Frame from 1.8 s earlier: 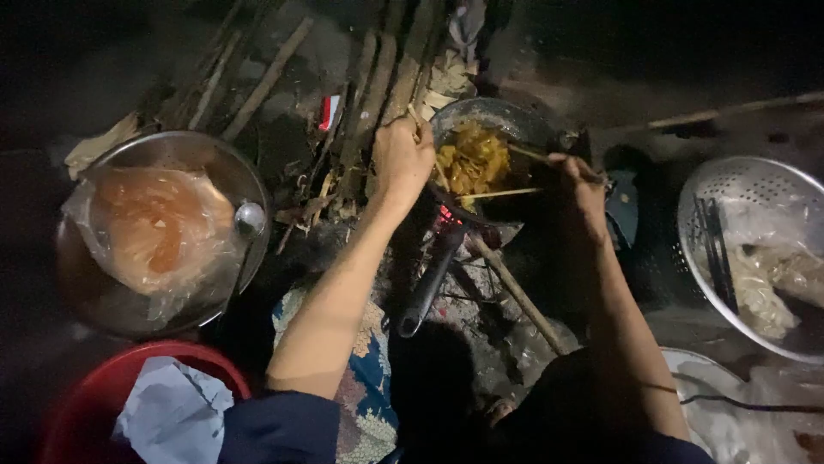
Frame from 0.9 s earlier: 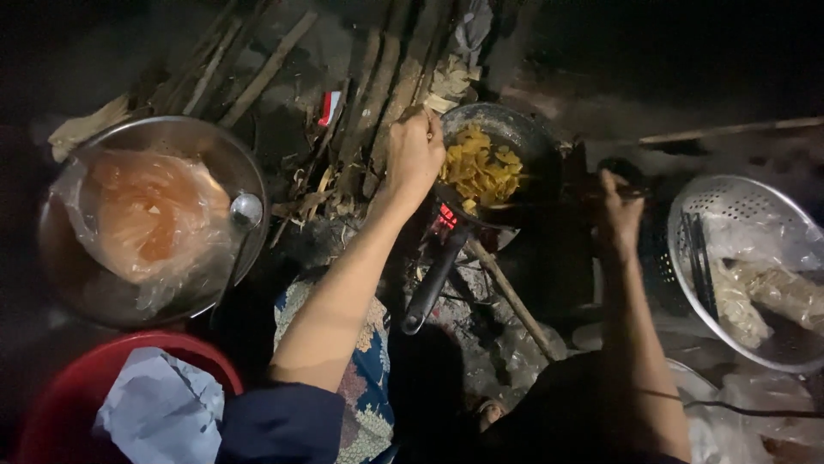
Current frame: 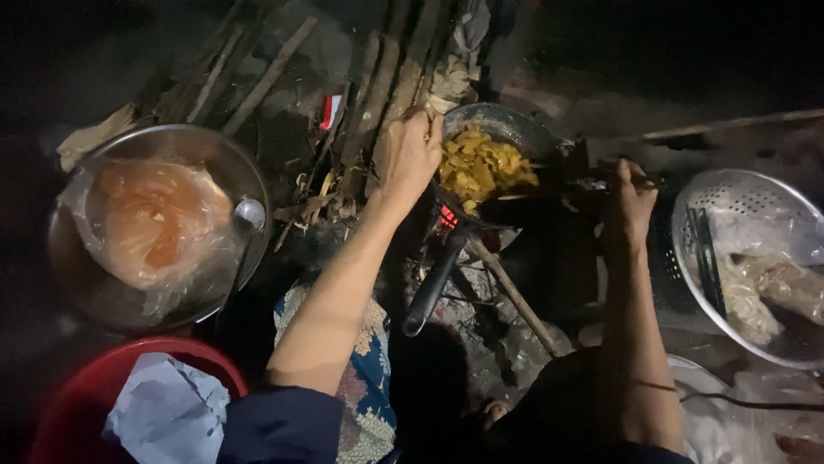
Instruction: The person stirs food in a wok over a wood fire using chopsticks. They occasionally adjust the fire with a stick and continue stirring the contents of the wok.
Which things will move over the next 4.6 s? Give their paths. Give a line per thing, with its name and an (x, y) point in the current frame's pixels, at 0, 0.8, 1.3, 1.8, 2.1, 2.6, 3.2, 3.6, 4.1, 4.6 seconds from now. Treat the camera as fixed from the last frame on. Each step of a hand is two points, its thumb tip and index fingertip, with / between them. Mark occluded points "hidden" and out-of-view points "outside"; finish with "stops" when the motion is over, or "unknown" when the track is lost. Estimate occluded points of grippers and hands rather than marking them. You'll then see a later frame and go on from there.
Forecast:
wooden chopstick: (431, 134) (451, 125) (445, 147) (464, 126) (445, 133) (451, 148) (447, 133) (451, 137) (446, 128) (450, 146)
pair of wooden chopsticks: (579, 188) (579, 176) (540, 188) (588, 181) (571, 179) (552, 190) (544, 182) (553, 190) (567, 176) (561, 193)
left hand: (435, 111)/(432, 136) (436, 110)/(441, 122) (439, 127)/(445, 140) (448, 109)/(453, 120) (446, 118)/(445, 134) (443, 125)/(444, 150) (439, 121)/(438, 144) (444, 118)/(449, 133) (429, 108)/(437, 122) (442, 126)/(443, 141)
right hand: (616, 157)/(605, 159) (611, 162)/(597, 175) (565, 167)/(564, 177) (618, 159)/(596, 175) (613, 159)/(607, 163) (592, 167)/(584, 181) (575, 163)/(567, 165) (595, 174)/(586, 186) (609, 158)/(604, 164) (604, 168)/(600, 171)

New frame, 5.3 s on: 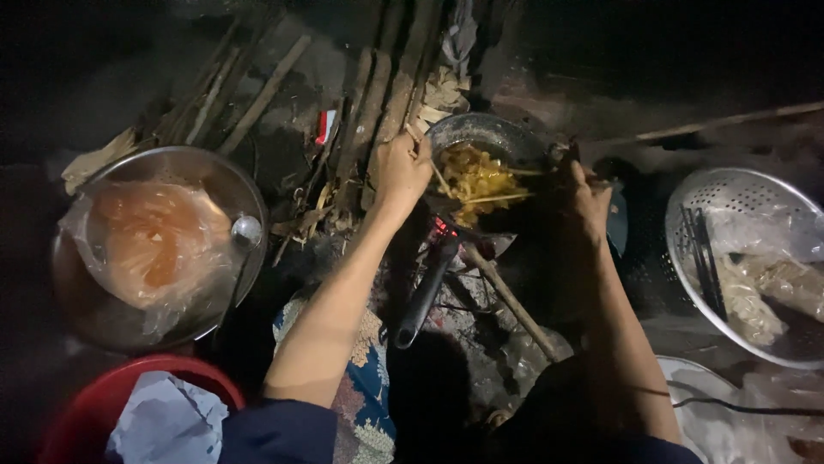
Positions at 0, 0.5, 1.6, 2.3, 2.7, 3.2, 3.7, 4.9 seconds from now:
wooden chopstick: (430, 161) (435, 143) (432, 141) (437, 145) (424, 157) (430, 155) (424, 166) (433, 143)
pair of wooden chopsticks: (534, 184) (567, 181) (560, 178) (548, 189) (553, 180) (538, 194) (572, 187) (563, 185)
left hand: (425, 142)/(427, 156) (421, 127)/(428, 140) (419, 126)/(425, 139) (423, 127)/(429, 144) (420, 132)/(420, 165) (417, 132)/(426, 151) (420, 137)/(422, 161) (421, 126)/(428, 140)
right hand: (566, 166)/(569, 167) (610, 166)/(595, 180) (606, 159)/(597, 168) (580, 167)/(566, 181) (588, 159)/(591, 161) (576, 171)/(573, 187) (613, 158)/(598, 172) (606, 170)/(597, 184)

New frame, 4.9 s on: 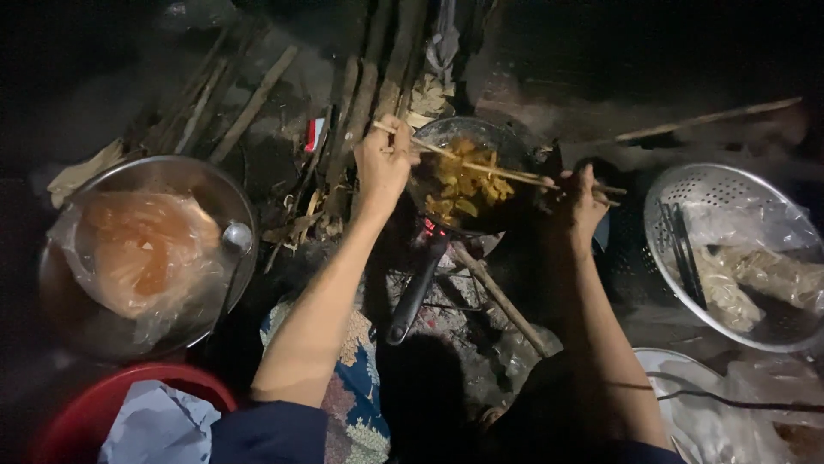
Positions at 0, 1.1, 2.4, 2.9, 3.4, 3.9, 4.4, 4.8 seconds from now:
wooden chopstick: (420, 143) (426, 171) (419, 144) (423, 159) (413, 144) (411, 141) (412, 143) (416, 152)
pair of wooden chopsticks: (547, 182) (532, 200) (541, 182) (523, 194) (531, 163) (531, 161) (532, 159) (540, 175)
left hand: (407, 128)/(415, 141) (418, 150)/(421, 170) (400, 124)/(408, 139) (415, 139)/(422, 157) (405, 130)/(411, 140) (401, 129)/(405, 139) (404, 129)/(413, 142) (407, 131)/(407, 163)
right hand: (587, 165)/(579, 180) (567, 179)/(569, 186) (596, 175)/(593, 160) (558, 170)/(568, 173) (599, 176)/(593, 184) (560, 146)/(557, 149) (550, 144)/(541, 155) (576, 169)/(585, 156)

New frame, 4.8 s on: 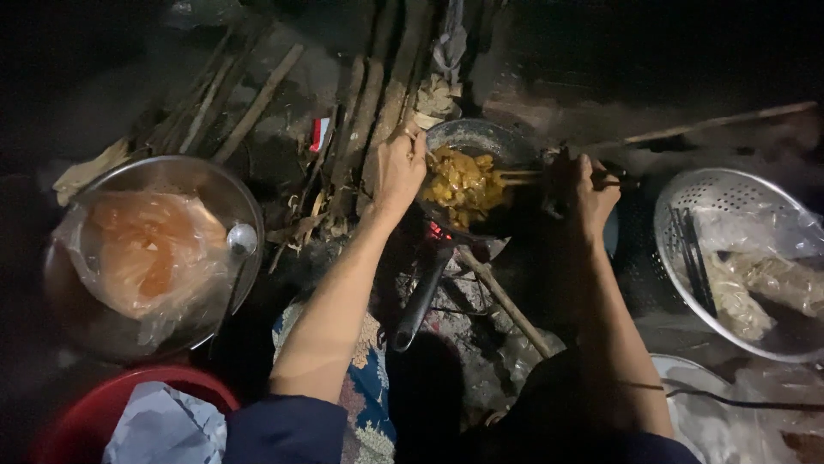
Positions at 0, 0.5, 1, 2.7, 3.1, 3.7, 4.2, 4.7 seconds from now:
wooden chopstick: (424, 152) (422, 154) (419, 135) (424, 162) (429, 154) (450, 189) (453, 206) (455, 197)
pair of wooden chopsticks: (547, 177) (548, 193) (569, 181) (567, 194) (552, 192) (486, 200) hidden hidden
yellow fried food pieces: (463, 183) (466, 190) (469, 186) (472, 181) (476, 183) (492, 181) stops
left hand: (415, 131)/(414, 163) (410, 137)/(417, 150) (405, 119)/(414, 132) (422, 135)/(421, 150) (421, 137)/(427, 153) (463, 186)/(479, 169) (477, 216)/(472, 214) (486, 182)/(488, 179)
right hand: (584, 171)/(593, 158) (574, 167)/(563, 182) (597, 159)/(602, 168) (590, 160)/(592, 184) (574, 169)/(561, 187) (486, 171)/(505, 149) (479, 170)/(502, 156) (465, 179)/(506, 160)

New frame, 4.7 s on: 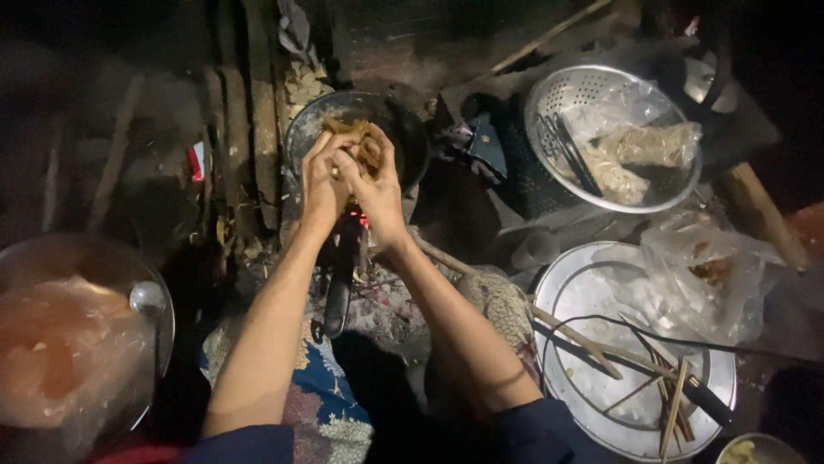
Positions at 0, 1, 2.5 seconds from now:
wooden chopstick: (337, 173) hidden (350, 211)
left hand: (361, 148)/(363, 144) (367, 182)/(372, 174) (339, 197)/(346, 190)
right hand: (330, 151)/(369, 120) (402, 163)/(401, 149) (383, 202)/(377, 195)

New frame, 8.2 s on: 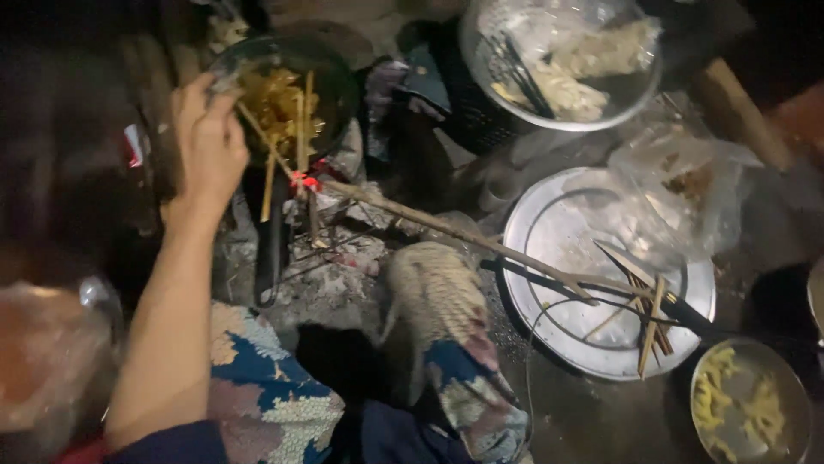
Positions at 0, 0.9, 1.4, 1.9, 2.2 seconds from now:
wooden chopstick: (266, 144) (266, 144) (266, 144) (253, 100) (248, 105)
pair of wooden chopsticks: (304, 125) (304, 125) (304, 125) (305, 83) (319, 71)
left hand: (224, 117)/(241, 94) (271, 108)/(276, 72) (310, 180)/(327, 155) (330, 141)/(330, 150) (290, 106)/(296, 110)

